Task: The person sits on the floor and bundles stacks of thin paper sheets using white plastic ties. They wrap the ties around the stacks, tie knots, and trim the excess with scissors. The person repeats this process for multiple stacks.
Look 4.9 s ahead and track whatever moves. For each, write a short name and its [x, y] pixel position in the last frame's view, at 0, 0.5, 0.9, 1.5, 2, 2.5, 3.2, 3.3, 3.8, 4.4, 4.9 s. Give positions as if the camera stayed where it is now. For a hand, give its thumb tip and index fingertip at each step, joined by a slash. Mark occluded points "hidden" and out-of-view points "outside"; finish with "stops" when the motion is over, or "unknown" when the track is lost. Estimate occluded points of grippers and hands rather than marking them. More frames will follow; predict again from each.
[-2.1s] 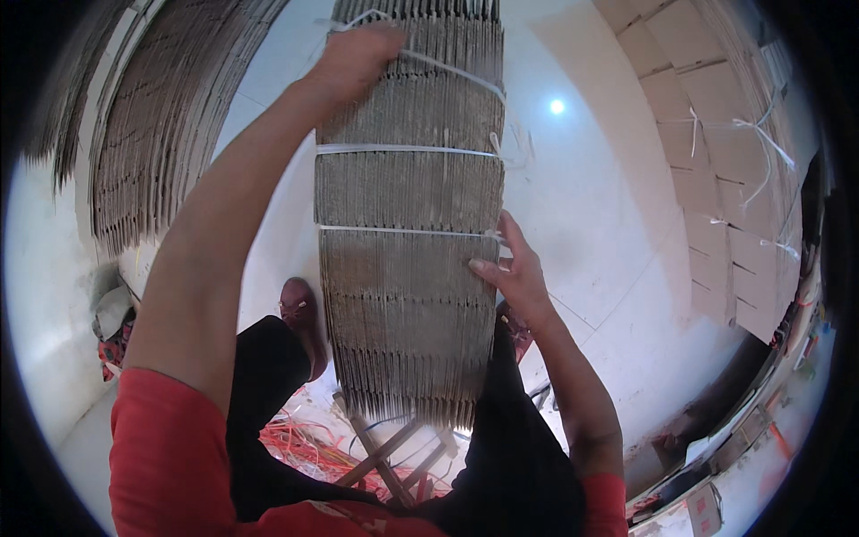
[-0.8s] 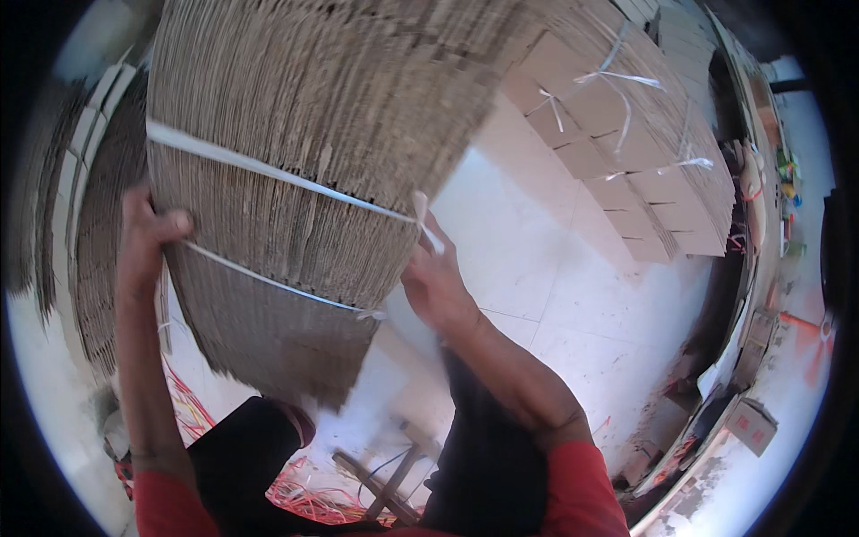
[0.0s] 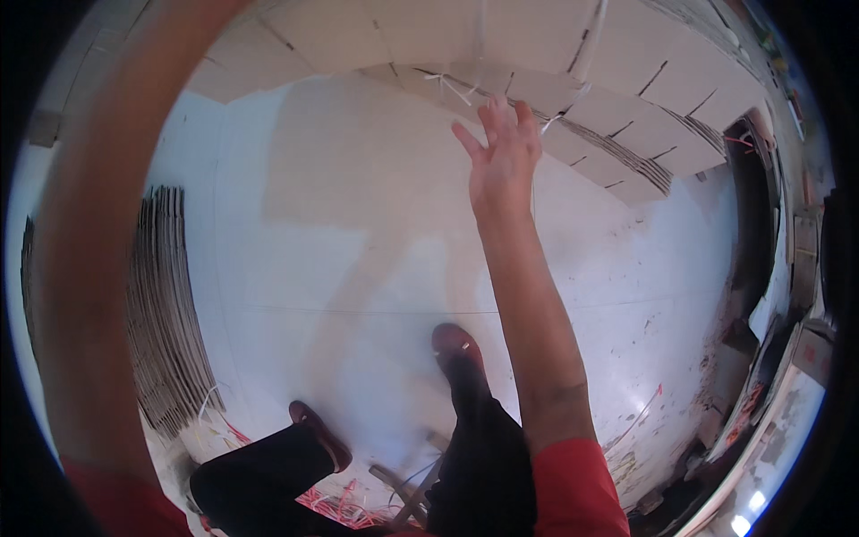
tied bundle of flat cardboard sheets: [510, 40] [465, 1] [465, 1] [544, 29] [524, 8] outside outside outside outside outside outside
white plastic tie with knotted end: hidden [289, 272] [309, 162] [414, 86] [397, 86] [495, 62] [493, 67] [488, 68] [506, 72] [346, 158] [421, 347]
left hand: outside [218, 276]/[230, 253] [213, 111]/[255, 111] outside [304, 22]/[322, 29] [426, 5]/[453, 25] [421, 29]/[440, 44] [422, 30]/[441, 45] [467, 18]/[466, 36] [361, 157]/[345, 132] [356, 397]/[361, 379]
right hand: [510, 106]/[509, 103] [405, 79]/[409, 82] [619, 53]/[595, 76] [609, 81]/[551, 61] [586, 86]/[548, 87] outside outside outside outside outside [629, 54]/[666, 0]

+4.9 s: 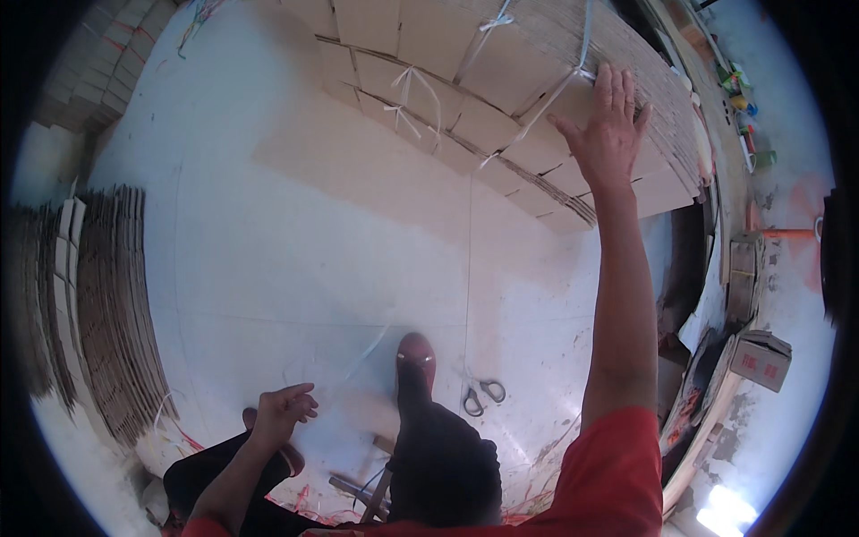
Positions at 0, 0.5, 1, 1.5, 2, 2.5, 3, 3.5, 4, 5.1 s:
tied bundle of flat cardboard sheets: [530, 60] [528, 60] [528, 51] [524, 50] [514, 41] [505, 43] [521, 50] [514, 52] [517, 53] [486, 33]
white plastic tie with knotted end: [362, 356] [367, 367] [371, 373] [366, 410] [353, 431] [289, 419] [282, 396] [292, 402] [292, 402] [267, 423]
left hand: [306, 402]/[310, 385] [305, 404]/[308, 388] [308, 401]/[311, 385] [295, 411]/[300, 391] [341, 432]/[351, 409] [319, 448]/[314, 407] [329, 448]/[329, 414] [341, 456]/[339, 419] [345, 458]/[341, 418] [281, 442]/[278, 419]
right hand: [565, 111]/[611, 67] [555, 98]/[606, 67] [566, 76]/[602, 69] [578, 63]/[592, 67] [587, 77]/[593, 59] [568, 68]/[565, 53] [601, 68]/[596, 64] [635, 66]/[628, 56] [594, 70]/[591, 65] [360, 464]/[365, 446]

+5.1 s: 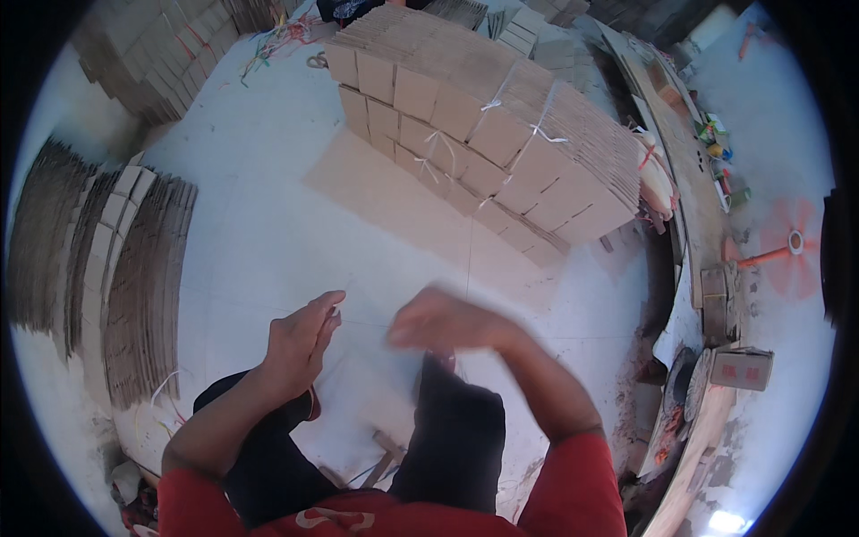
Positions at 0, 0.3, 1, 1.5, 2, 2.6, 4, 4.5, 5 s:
white plastic tie with knotted end: [334, 313] [356, 359] [323, 411] [269, 415] [260, 484] [262, 511] [227, 495] outside [224, 504]
white plastic tie: hidden hidden hidden hidden hidden hidden hidden outside [197, 527]
left hand: [337, 334]/[346, 307] [330, 395]/[341, 379] [181, 445]/[183, 444] [133, 446]/[142, 451] [231, 503]/[230, 506] [297, 531]/[298, 530] [352, 521]/[348, 516] outside outside
right hand: [405, 323]/[404, 329] [355, 385]/[331, 378] [441, 333]/[421, 336] [444, 315]/[428, 316] [268, 452]/[249, 420] [265, 512]/[267, 513] [238, 504]/[243, 505] outside [170, 484]/[177, 489]

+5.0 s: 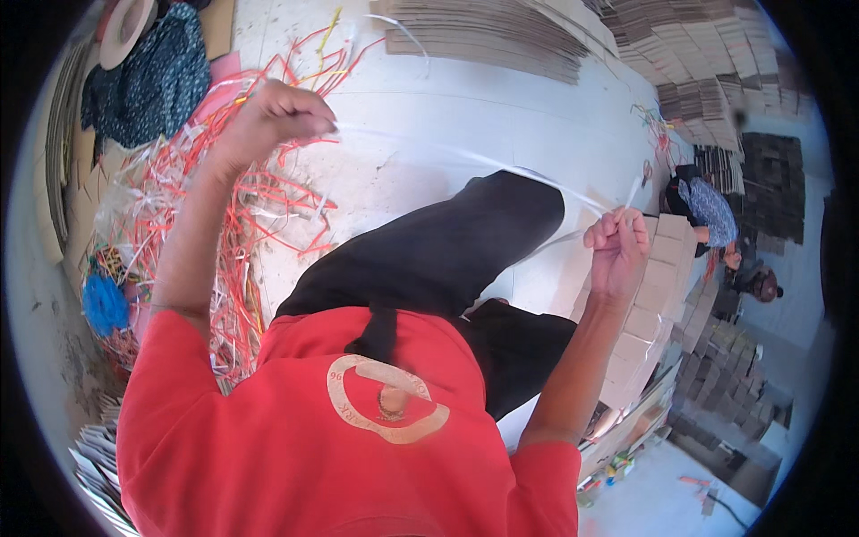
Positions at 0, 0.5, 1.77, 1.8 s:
white plastic tie with knotted end: [564, 239] [588, 250] [602, 294] [598, 293]
white plastic tie: [470, 157] [530, 127] [672, 243] [661, 227]
left hand: [330, 127]/[335, 129] [318, 14]/[328, 33] [671, 43]/[678, 47] [660, 42]/[668, 46]
right hand: [628, 217]/[621, 221] [655, 248]/[650, 248] [655, 295]/[650, 293] [651, 292]/[646, 289]

